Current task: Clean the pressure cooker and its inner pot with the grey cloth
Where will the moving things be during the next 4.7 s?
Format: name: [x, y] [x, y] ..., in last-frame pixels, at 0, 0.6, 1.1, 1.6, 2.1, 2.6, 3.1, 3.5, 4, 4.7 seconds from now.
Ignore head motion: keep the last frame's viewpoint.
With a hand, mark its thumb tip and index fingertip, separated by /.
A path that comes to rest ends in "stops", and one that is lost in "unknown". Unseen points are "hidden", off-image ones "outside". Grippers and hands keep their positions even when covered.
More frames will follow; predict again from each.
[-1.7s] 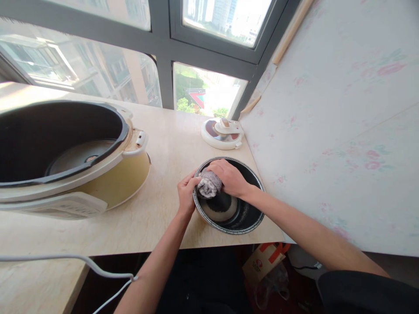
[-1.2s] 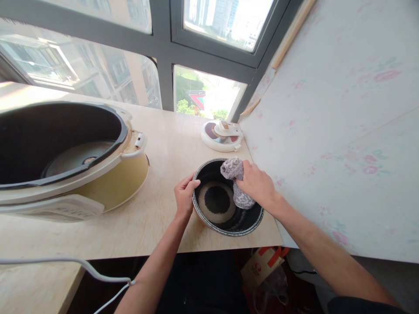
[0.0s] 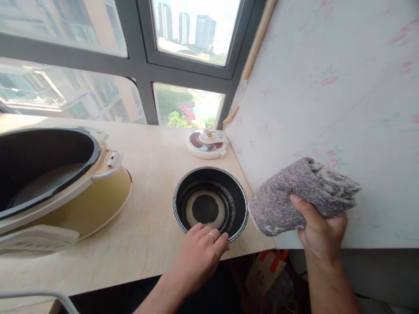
black and gold inner pot: [210, 205] [200, 197] [193, 199] [189, 208] [199, 216] [195, 233] [182, 235] [186, 222] [197, 206] [195, 231]
grey cloth: [300, 195] [242, 208] [227, 188] [237, 186] [247, 199] [236, 218] [226, 227] [236, 197] [245, 188] [246, 215]
left hand: [230, 246]/[227, 241] [194, 195]/[197, 198] [173, 194]/[176, 199] [143, 199]/[155, 205] [152, 201]/[166, 198] [201, 196]/[201, 200] [187, 185]/[173, 214] [161, 188]/[146, 218] [154, 187]/[149, 205] [141, 204]/[162, 207]
right hand: [289, 193]/[302, 188] [239, 218]/[266, 185] [227, 182]/[232, 155] [231, 178]/[230, 167] [237, 188]/[231, 170] [226, 202]/[220, 177] [218, 201]/[217, 181] [226, 179]/[225, 178] [236, 172]/[236, 176] [235, 203]/[223, 186]

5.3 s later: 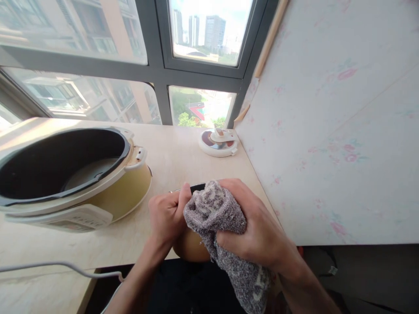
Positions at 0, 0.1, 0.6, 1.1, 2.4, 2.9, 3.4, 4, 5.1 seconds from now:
black and gold inner pot: [193, 234] [193, 229] [199, 203] [201, 203] [198, 200] [200, 200] [205, 203] [219, 199] [215, 201]
grey cloth: [226, 240] [231, 235] [246, 195] [250, 193] [237, 200] [246, 190] [247, 198] [288, 207] [258, 201]
left hand: [188, 186]/[174, 215] [185, 183]/[170, 210] [164, 180]/[157, 199] [159, 183]/[162, 199] [170, 173]/[162, 188] [161, 181]/[158, 193] [165, 183]/[164, 201] [201, 211]/[193, 227] [198, 218]/[192, 231]
right hand: [221, 229]/[210, 189] [224, 218]/[215, 182] [237, 176]/[235, 171] [241, 178]/[240, 177] [233, 183]/[232, 167] [236, 175]/[237, 177] [239, 184]/[237, 181] [283, 186]/[284, 180] [254, 191]/[260, 180]

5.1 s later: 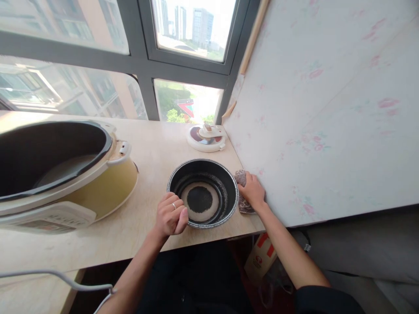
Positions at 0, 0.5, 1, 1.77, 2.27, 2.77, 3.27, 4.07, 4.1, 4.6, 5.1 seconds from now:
black and gold inner pot: [202, 193] [203, 193] [203, 194] [193, 158] outside outside [29, 149] [61, 160] [62, 160] [56, 156] [56, 156]
left hand: [185, 209]/[180, 222] [184, 204]/[184, 209] [184, 197]/[167, 178] [140, 151]/[107, 120] unknown
right hand: [240, 183]/[245, 173] [237, 185]/[241, 170] [231, 181]/[229, 172] [245, 141]/[247, 129] [49, 30]/[86, 25] outside/[28, 71] [57, 121]/[73, 109] [86, 147]/[94, 134] [85, 147]/[93, 134] [130, 148]/[134, 146] [197, 183]/[194, 183]

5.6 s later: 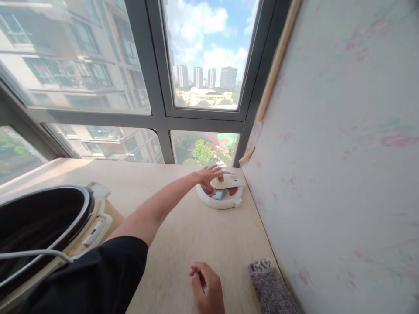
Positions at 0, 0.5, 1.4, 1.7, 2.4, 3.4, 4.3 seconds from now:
white and red cooker lid: [220, 188] [221, 191] [113, 196] outside outside outside outside
left hand: [215, 193]/[226, 172] [224, 186]/[224, 179] [118, 173]/[114, 148] outside outside outside [7, 225]/[14, 212]
right hand: [194, 275]/[189, 273] [195, 274]/[189, 274] [193, 280]/[194, 270] [188, 283]/[192, 269] [104, 255]/[118, 240] [82, 248]/[108, 233] [84, 244]/[104, 236]

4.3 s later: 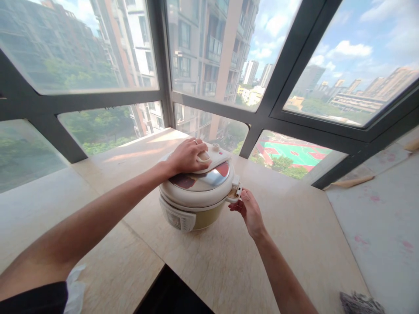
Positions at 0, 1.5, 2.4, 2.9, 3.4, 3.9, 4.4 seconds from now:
white and red cooker lid: [198, 174] [197, 173] [197, 174] [195, 176] [192, 180] [224, 196] [273, 221]
yellow pressure cooker body: [195, 206] [196, 206] [194, 206] [193, 208] [192, 214] [222, 237] [267, 265]
left hand: [208, 161]/[205, 156] [206, 164]/[203, 159] [209, 161]/[205, 152] [208, 161]/[201, 155] [204, 163]/[196, 156] [240, 174]/[231, 163] [297, 203]/[284, 188]
right hand: [242, 191]/[235, 191] [239, 188]/[237, 181] [239, 188]/[236, 180] [237, 186]/[234, 179] [235, 183]/[239, 180] [277, 197]/[279, 191] [340, 233]/[340, 226]

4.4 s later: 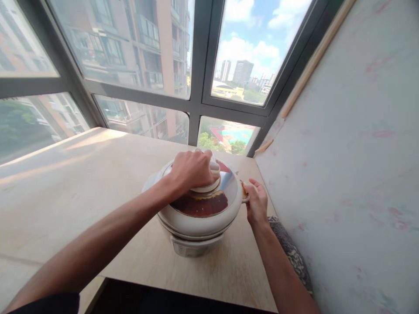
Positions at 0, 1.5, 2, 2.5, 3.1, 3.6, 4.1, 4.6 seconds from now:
grey cloth: [289, 251] [279, 251] [285, 224] [224, 217] [242, 168] [223, 148] [160, 150] [157, 216]
right hand: [244, 183]/[249, 179] [270, 240]/[277, 220] [280, 214]/[284, 206] [231, 228]/[213, 198] [236, 167]/[225, 155] [218, 147]/[212, 144] [170, 160]/[157, 161] [144, 226]/[127, 227]

